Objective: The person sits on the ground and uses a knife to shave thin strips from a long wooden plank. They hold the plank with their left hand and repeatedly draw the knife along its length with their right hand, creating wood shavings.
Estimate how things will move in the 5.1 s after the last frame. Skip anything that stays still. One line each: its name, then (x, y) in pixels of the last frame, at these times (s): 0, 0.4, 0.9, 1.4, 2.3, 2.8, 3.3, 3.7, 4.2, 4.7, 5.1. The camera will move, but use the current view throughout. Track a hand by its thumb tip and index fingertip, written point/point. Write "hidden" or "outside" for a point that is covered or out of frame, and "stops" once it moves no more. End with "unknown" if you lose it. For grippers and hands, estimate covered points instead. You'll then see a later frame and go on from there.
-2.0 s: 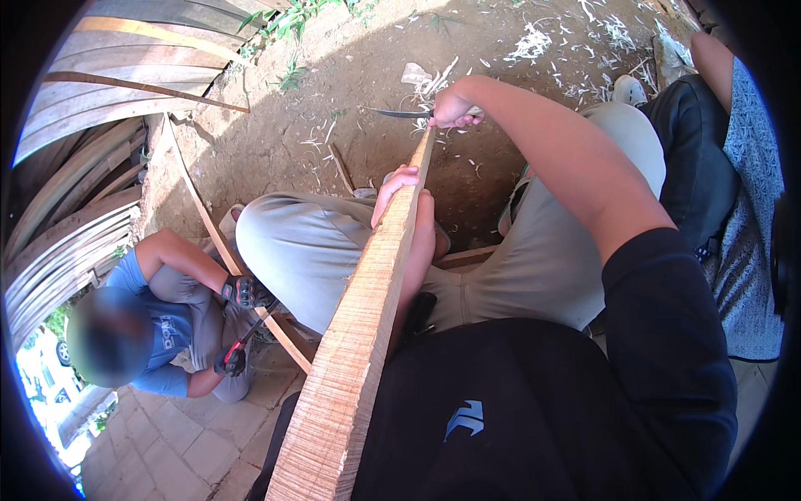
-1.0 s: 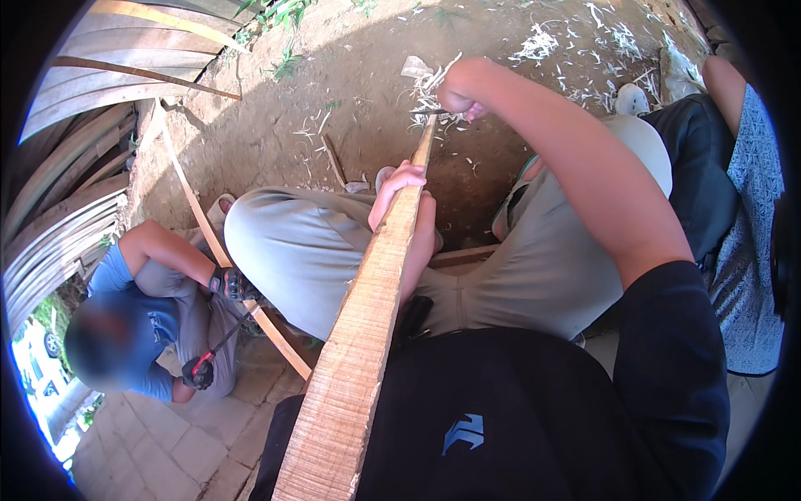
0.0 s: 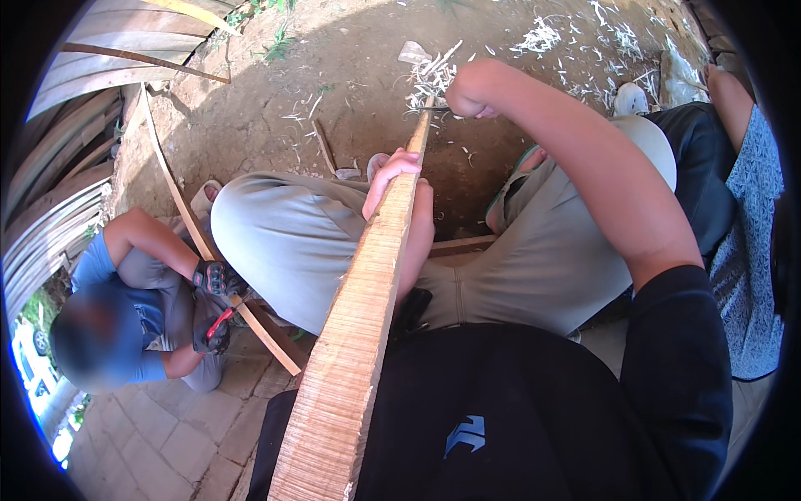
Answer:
curved knife with pale handle: (442, 109) (442, 108) (443, 112) (444, 112) (448, 107) (445, 112) (448, 113) (465, 94) (442, 107) stops
right hand: (476, 107)/(479, 115) (483, 116)/(486, 123) (480, 123)/(475, 126) (476, 123)/(473, 123) (479, 103)/(485, 117) (478, 123)/(475, 124) (469, 124)/(470, 121) (485, 99)/(487, 100) (477, 113)/(479, 120) (473, 126)/(470, 125) (463, 120)/(463, 119)

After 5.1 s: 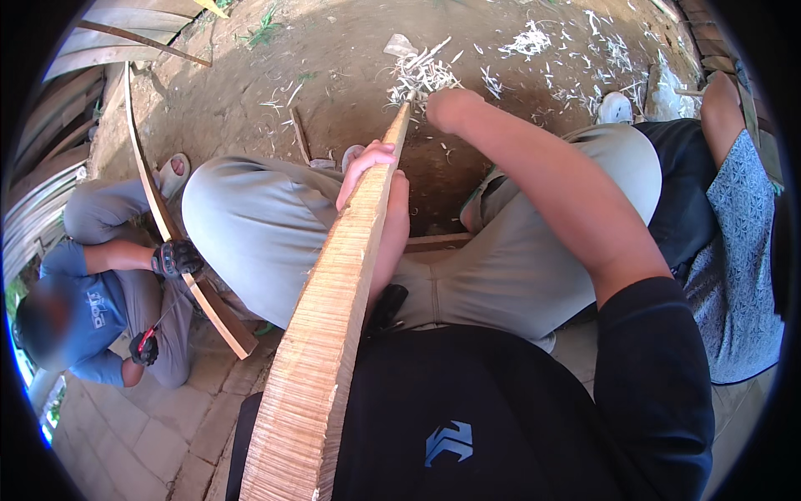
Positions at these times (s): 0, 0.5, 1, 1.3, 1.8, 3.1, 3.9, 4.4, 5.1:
curved knife with pale handle: (423, 106) (440, 98) (427, 101) (426, 103) (441, 106) (430, 101) (429, 108) (426, 103) (423, 100)
right hand: (444, 116)/(444, 115) (460, 111)/(458, 111) (463, 112)/(462, 117) (458, 115)/(458, 115) (460, 116)/(459, 115) (461, 111)/(465, 115) (445, 116)/(450, 113) (449, 113)/(446, 110) (443, 104)/(446, 105)

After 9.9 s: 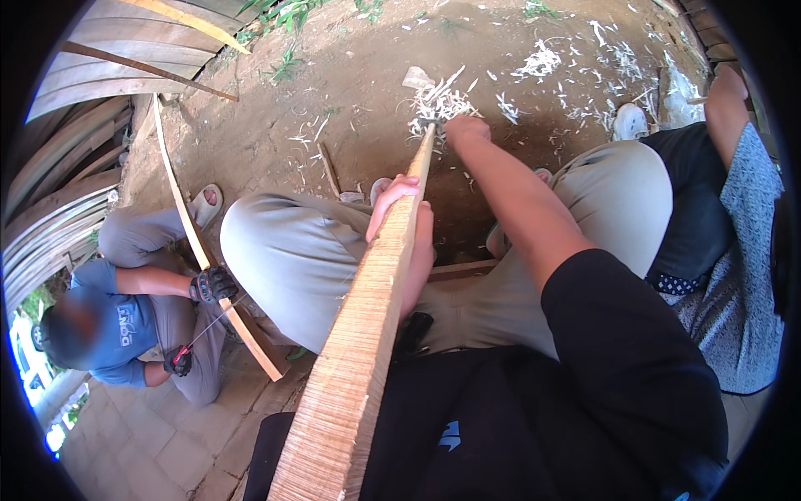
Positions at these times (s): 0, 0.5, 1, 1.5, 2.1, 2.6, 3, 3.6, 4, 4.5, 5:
curved knife with pale handle: (442, 130) (455, 128) (453, 136) (452, 136) (444, 135) (450, 131) (450, 135) (446, 140) (457, 136) (451, 135) (447, 142)
right hand: (459, 132)/(462, 132) (465, 132)/(471, 133) (483, 140)/(490, 143) (471, 144)/(474, 142) (463, 143)/(465, 141) (477, 137)/(477, 139) (481, 148)/(481, 147) (466, 150)/(467, 146) (468, 140)/(470, 138) (485, 148)/(483, 150) (464, 156)/(465, 151)

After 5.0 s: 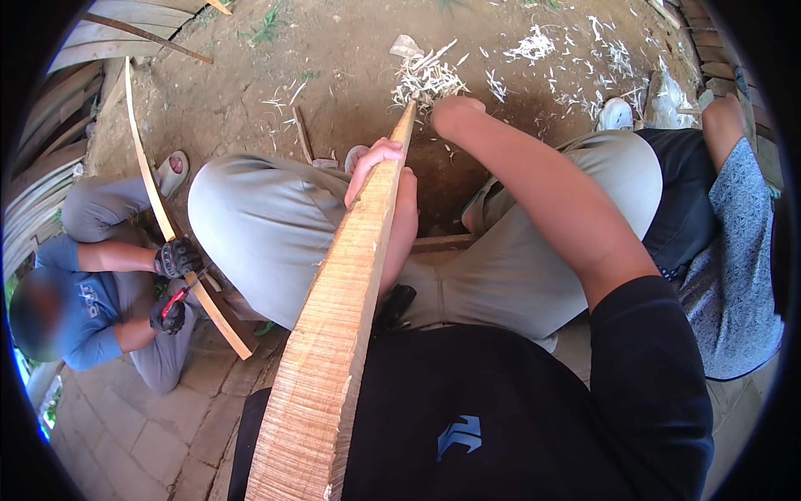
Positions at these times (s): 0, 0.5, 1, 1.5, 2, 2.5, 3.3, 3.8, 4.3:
long tapered wooden plank: (348, 284) (355, 281) (357, 282) (358, 281) (356, 278) (354, 288) (353, 305) (361, 315) (377, 317)
curved knife with pale handle: (428, 113) (432, 103) (431, 109) (432, 107) (432, 107) (430, 106) (439, 105) (447, 104) outside
right hand: (445, 128)/(446, 123) (456, 118)/(454, 116) (448, 121)/(449, 119) (447, 111)/(449, 109) (446, 110)/(449, 108) (444, 112)/(446, 109) (468, 67)/(469, 66) (470, 101)/(470, 89) (456, 21)/(457, 26)

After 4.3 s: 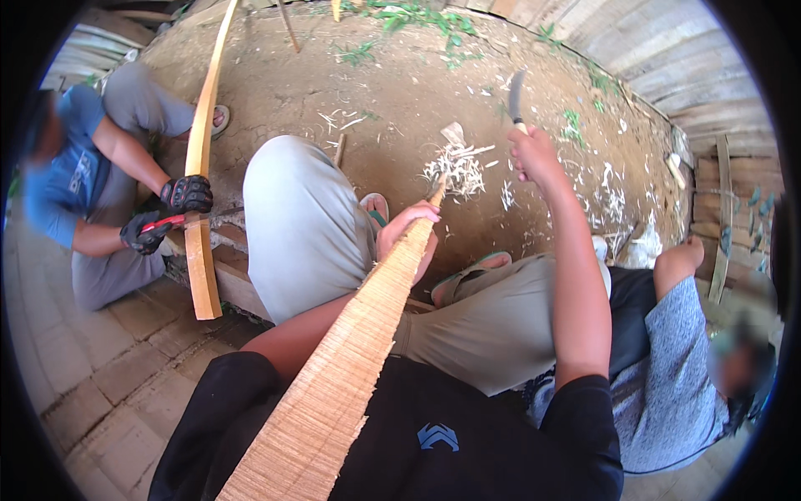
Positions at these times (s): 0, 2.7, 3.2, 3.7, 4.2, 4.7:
long tapered wooden plank: (368, 323) (377, 281) stops
curved knife with pale handle: (517, 118) (499, 81) (494, 80) (496, 76) (499, 95) (480, 160)
left hand: (434, 232)/(436, 217) (496, 108)/(480, 101) (492, 109)/(477, 104) (494, 103)/(480, 102) (492, 116)/(485, 115) (457, 176)/(458, 168)

